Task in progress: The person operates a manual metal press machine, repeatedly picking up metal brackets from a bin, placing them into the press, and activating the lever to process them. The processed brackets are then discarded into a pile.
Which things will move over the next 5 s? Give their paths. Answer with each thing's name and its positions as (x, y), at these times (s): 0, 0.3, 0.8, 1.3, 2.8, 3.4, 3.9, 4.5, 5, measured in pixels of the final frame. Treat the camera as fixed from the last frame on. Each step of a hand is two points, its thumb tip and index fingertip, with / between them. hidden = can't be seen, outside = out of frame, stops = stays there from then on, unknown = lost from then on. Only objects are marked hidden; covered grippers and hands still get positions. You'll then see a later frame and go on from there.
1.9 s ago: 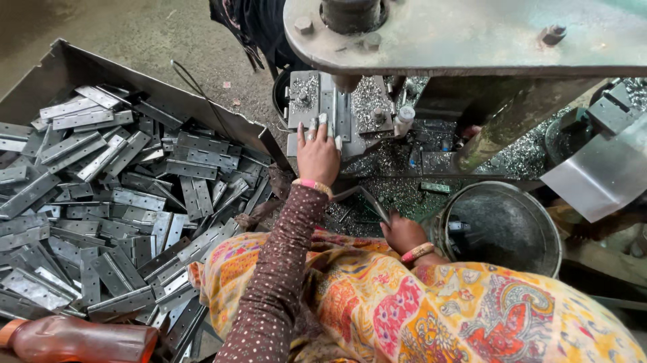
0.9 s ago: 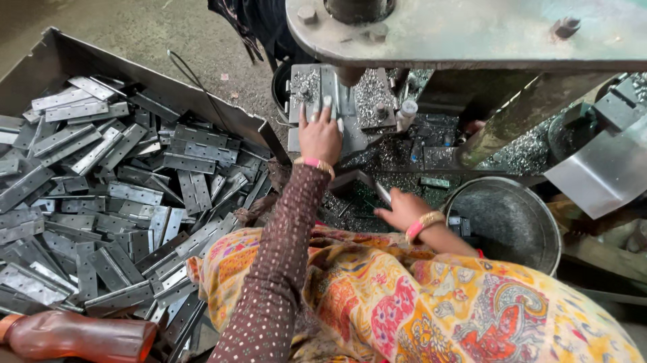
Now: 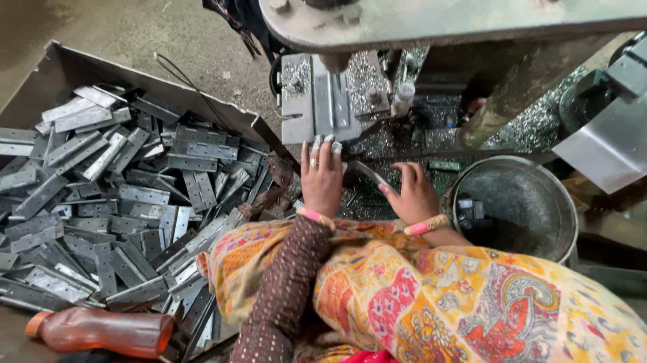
steel hinge bracket: (330, 99) (325, 96) (340, 131) (318, 113) (336, 100) (335, 95) (332, 86) (327, 66) (327, 66)
left hand: (343, 166)/(334, 152) (329, 145)/(313, 119) (350, 165)/(335, 159) (325, 121)/(315, 120) (335, 126)/(331, 129) (338, 128)/(332, 133) (334, 126)/(330, 125) (324, 126)/(324, 110) (199, 184)/(186, 181)
right hand: (381, 188)/(397, 168) (380, 190)/(396, 167) (377, 202)/(390, 180) (377, 201)/(387, 177) (385, 203)/(401, 191) (381, 205)/(397, 193) (383, 209)/(398, 199) (383, 208)/(394, 198) (383, 202)/(400, 191)

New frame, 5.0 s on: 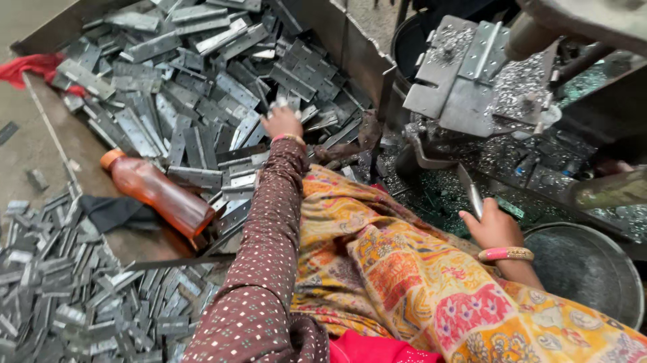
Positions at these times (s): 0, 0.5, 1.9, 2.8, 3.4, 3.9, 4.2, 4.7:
bent metal press lever: (464, 178) (466, 181) (464, 191) (466, 186) (460, 193) (463, 188) (472, 185) (480, 181)
steel hinge bracket: (286, 103) (284, 103) (490, 99) (494, 82) (495, 78) (500, 55) (506, 65) (480, 132)
left hand: (291, 108)/(281, 99) (294, 105)/(282, 104) (471, 131)/(463, 121) (467, 122)/(461, 113) (469, 121)/(461, 119) (473, 87)/(465, 93) (475, 104)/(465, 105) (470, 136)/(466, 121)
right hand: (462, 213)/(484, 211) (460, 210)/(482, 209) (466, 220)/(479, 221) (466, 219)/(481, 217) (459, 224)/(473, 221) (464, 214)/(478, 214) (468, 208)/(489, 207) (485, 198)/(519, 184)

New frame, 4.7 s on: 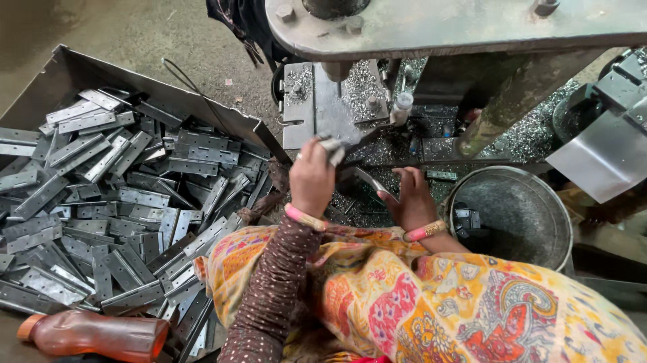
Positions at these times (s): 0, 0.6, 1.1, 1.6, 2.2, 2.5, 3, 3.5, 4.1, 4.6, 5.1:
steel hinge bracket: (330, 148) (316, 126) (337, 118) (334, 114) (332, 105) (335, 92) (335, 90) (326, 73) stops
steel hinge bracket: (174, 228) (174, 228) (174, 228) (174, 228) (174, 228) (174, 228) (174, 228) (174, 228) (151, 210) (196, 149) (309, 125)
left hand: (334, 151)/(325, 141) (315, 135)/(314, 117) (345, 134)/(333, 132) (336, 145)/(329, 140) (334, 143)/(328, 140) (339, 130)/(335, 130) (334, 123)/(331, 123) (324, 133)/(323, 125) (170, 211)/(176, 200) (184, 149)/(174, 142) (296, 158)/(281, 149)
right hand: (379, 191)/(397, 168) (377, 199)/(390, 174) (381, 204)/(392, 187) (383, 213)/(395, 202) (384, 217)/(395, 210) (383, 207)/(399, 198) (382, 207)/(398, 198) (382, 210)/(397, 205) (380, 202)/(396, 194) (382, 202)/(399, 193) (377, 203)/(394, 196)

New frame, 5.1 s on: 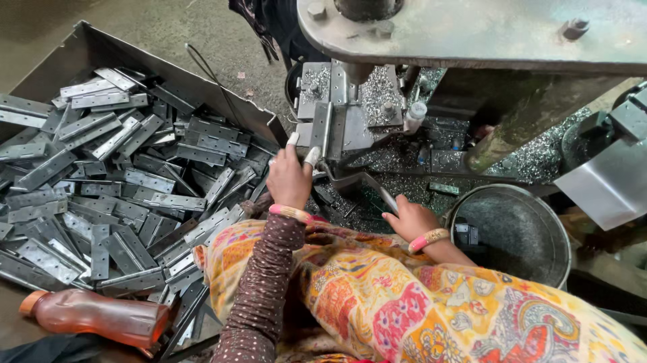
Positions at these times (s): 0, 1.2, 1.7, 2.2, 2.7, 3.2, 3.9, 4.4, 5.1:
steel hinge bracket: (326, 131) (351, 118) (348, 111) (351, 100) (348, 92) (350, 139) (332, 128) (350, 125) (350, 108)
left hand: (308, 162)/(293, 152) (353, 149)/(348, 145) (348, 140)/(342, 137) (352, 135)/(348, 134) (345, 115)/(342, 120) (346, 170)/(345, 157) (332, 148)/(324, 130) (357, 154)/(345, 144) (347, 135)/(341, 137)
right hand: (385, 214)/(401, 209) (391, 221)/(409, 213) (388, 224)/(403, 217) (389, 227)/(401, 222) (389, 221)/(401, 218) (386, 201)/(405, 180) (386, 205)/(401, 182) (387, 220)/(402, 208) (388, 217)/(402, 208)

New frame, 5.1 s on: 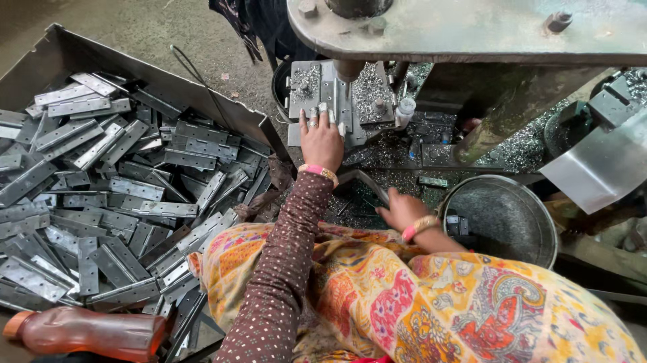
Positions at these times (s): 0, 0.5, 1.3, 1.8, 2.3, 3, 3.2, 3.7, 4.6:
steel hinge bracket: (337, 104) (337, 102) (338, 80) (329, 73) stops
steel hinge bracket: (168, 209) (168, 209) (168, 209) (168, 209) (160, 208) (169, 161) (295, 140) (329, 116) (336, 114)
left hand: (336, 130)/(330, 133) (339, 138)/(333, 136) (337, 109)/(333, 115) (272, 152)/(266, 142) (152, 223)/(163, 212) (189, 177)/(192, 171) (300, 157)/(303, 146) (341, 149)/(323, 127) (354, 140)/(339, 134)

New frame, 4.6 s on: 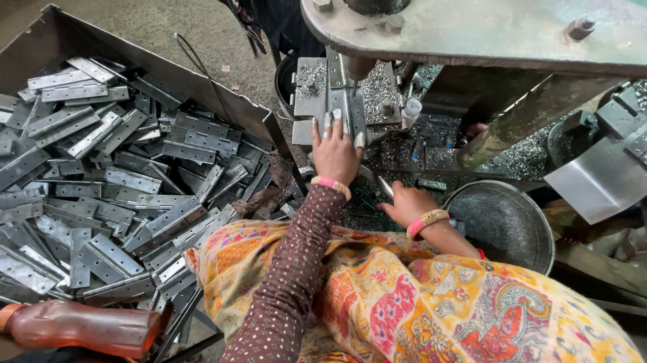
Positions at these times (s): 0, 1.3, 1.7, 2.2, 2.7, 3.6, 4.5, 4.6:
steel hinge bracket: (346, 116) (341, 109) (344, 96) (342, 96) (344, 97) (346, 142) (322, 125) (343, 127)
left hand: (362, 143)/(346, 136) (345, 143)/(336, 138) (351, 130)/(343, 125) (346, 131)/(341, 129) (344, 130)/(339, 137) (346, 170)/(343, 153) (339, 153)/(324, 141) (349, 153)/(336, 147)
right hand: (380, 206)/(399, 194) (384, 222)/(396, 213) (387, 215)/(401, 210) (384, 214)/(398, 205) (381, 218)/(397, 208) (383, 197)/(398, 178) (379, 212)/(393, 196) (379, 214)/(394, 201)

